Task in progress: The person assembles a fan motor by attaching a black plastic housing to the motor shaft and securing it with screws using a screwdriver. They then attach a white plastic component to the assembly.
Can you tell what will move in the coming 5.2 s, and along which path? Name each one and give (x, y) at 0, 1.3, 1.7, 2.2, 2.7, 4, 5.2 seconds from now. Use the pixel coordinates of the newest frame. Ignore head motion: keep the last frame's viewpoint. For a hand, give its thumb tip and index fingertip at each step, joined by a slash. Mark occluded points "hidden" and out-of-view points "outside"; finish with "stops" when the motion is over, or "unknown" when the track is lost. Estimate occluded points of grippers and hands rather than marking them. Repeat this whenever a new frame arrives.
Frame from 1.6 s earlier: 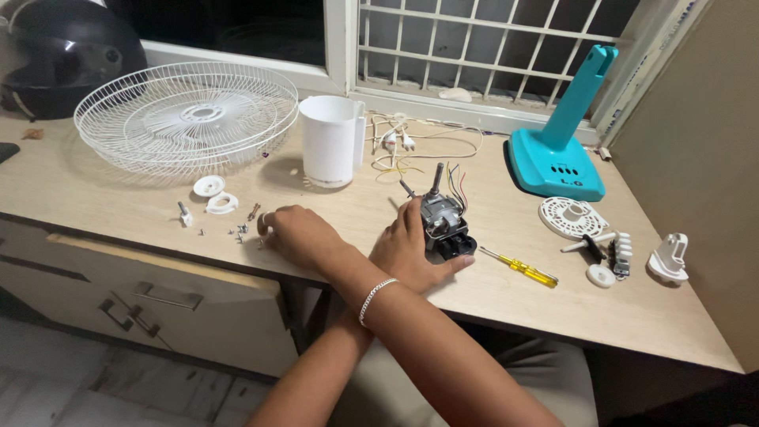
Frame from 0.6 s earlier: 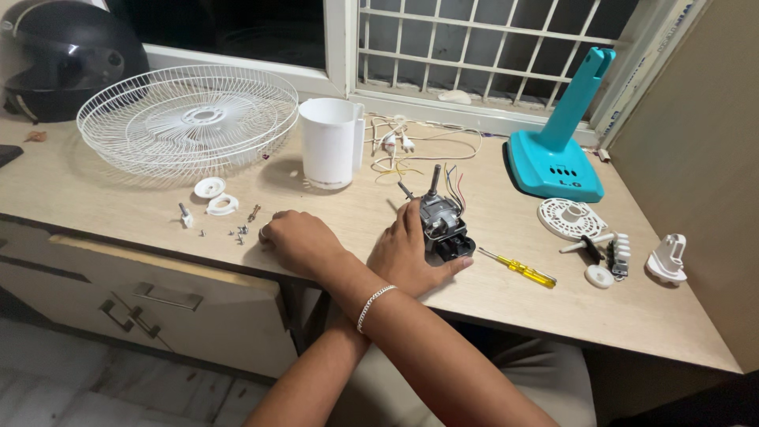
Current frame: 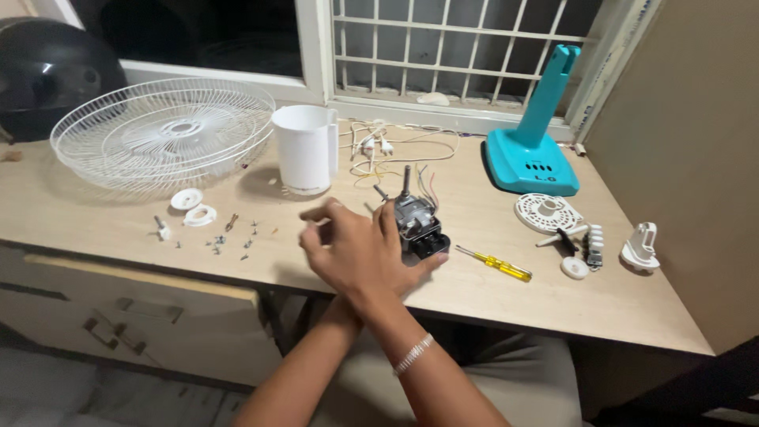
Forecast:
left hand: (441, 261)/(384, 205) (454, 265)/(399, 203) (436, 277)/(426, 218) (425, 263)/(423, 240) stops
right hand: (309, 224)/(307, 218) (466, 247)/(463, 241) (466, 244)/(463, 238) (467, 243)/(464, 237) (466, 245)/(463, 238) (431, 257)/(433, 244) (434, 251)/(437, 241)

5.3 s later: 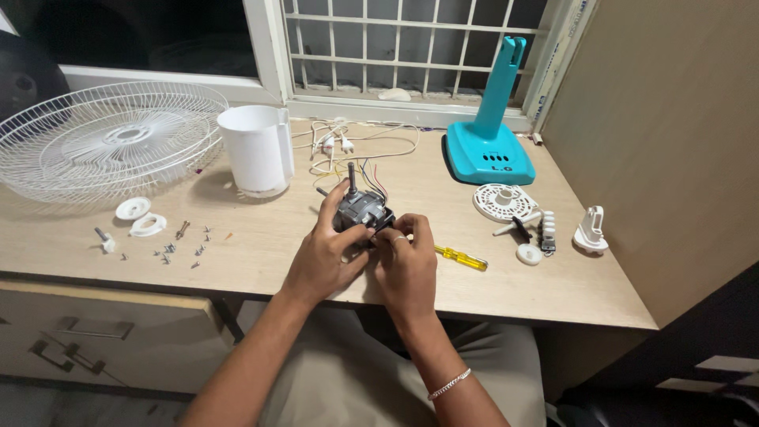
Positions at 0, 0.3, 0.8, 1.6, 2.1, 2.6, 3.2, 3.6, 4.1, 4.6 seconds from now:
yellow screwdriver: (453, 255) (453, 255) (453, 255) (468, 243) (416, 261) (408, 260) (404, 260) (405, 258) stops
right hand: (378, 244)/(380, 234) (377, 244)/(378, 234) (382, 245)/(387, 232) (473, 251)/(472, 242) (414, 271)/(412, 254) (404, 270)/(402, 252) (399, 269)/(410, 253) (396, 257)/(406, 249) (396, 254)/(407, 251) (398, 256)/(413, 254)

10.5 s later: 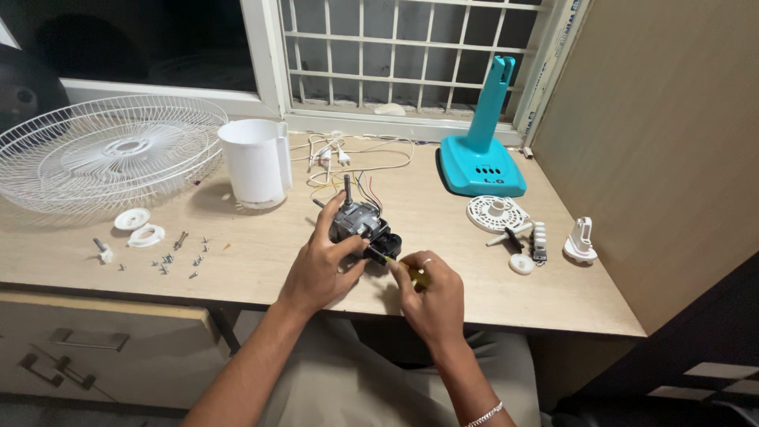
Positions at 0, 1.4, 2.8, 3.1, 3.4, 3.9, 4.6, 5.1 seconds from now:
yellow screwdriver: (404, 268) (397, 271) (460, 258) (453, 271) stops
left hand: (367, 262)/(365, 245) (367, 261)/(363, 243) (346, 253)/(348, 209) (348, 247)/(355, 203) (359, 248)/(362, 220) (355, 240)/(353, 226) (190, 262)/(180, 268) (253, 264)/(250, 263)
right hand: (390, 262)/(402, 263) (388, 262)/(394, 267) (442, 261)/(444, 246) (403, 264)/(404, 242) (391, 267)/(395, 245) (383, 264)/(379, 248) (262, 280)/(264, 274) (288, 279)/(286, 268)

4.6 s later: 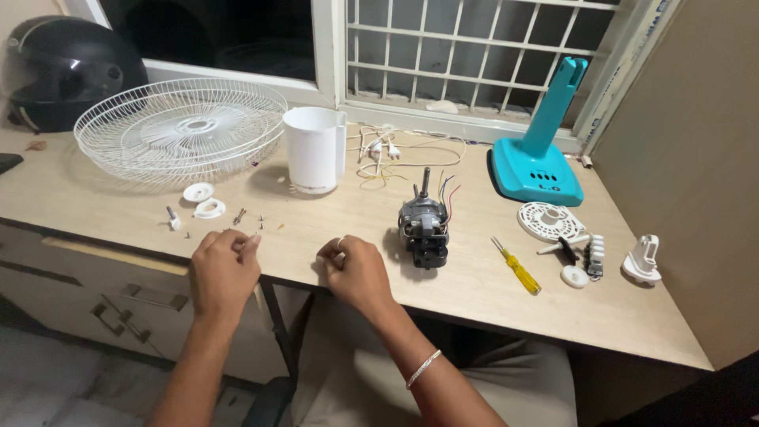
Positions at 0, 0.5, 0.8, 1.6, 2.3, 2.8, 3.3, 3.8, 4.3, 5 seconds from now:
left hand: (255, 238)/(246, 243) (312, 246)/(309, 245) (412, 245)/(402, 231) (450, 281)/(414, 194) (449, 279)/(418, 199) (449, 279)/(419, 199) (448, 276)/(421, 202) (446, 273)/(420, 200) stops
right hand: (319, 262)/(322, 257) (347, 265)/(345, 254) (422, 271)/(413, 246) (461, 252)/(460, 246) (459, 247)/(455, 241) (462, 243)/(459, 238) (464, 244)/(460, 242) (458, 245)/(453, 244) (460, 245)/(453, 242) (462, 245)/(459, 233)

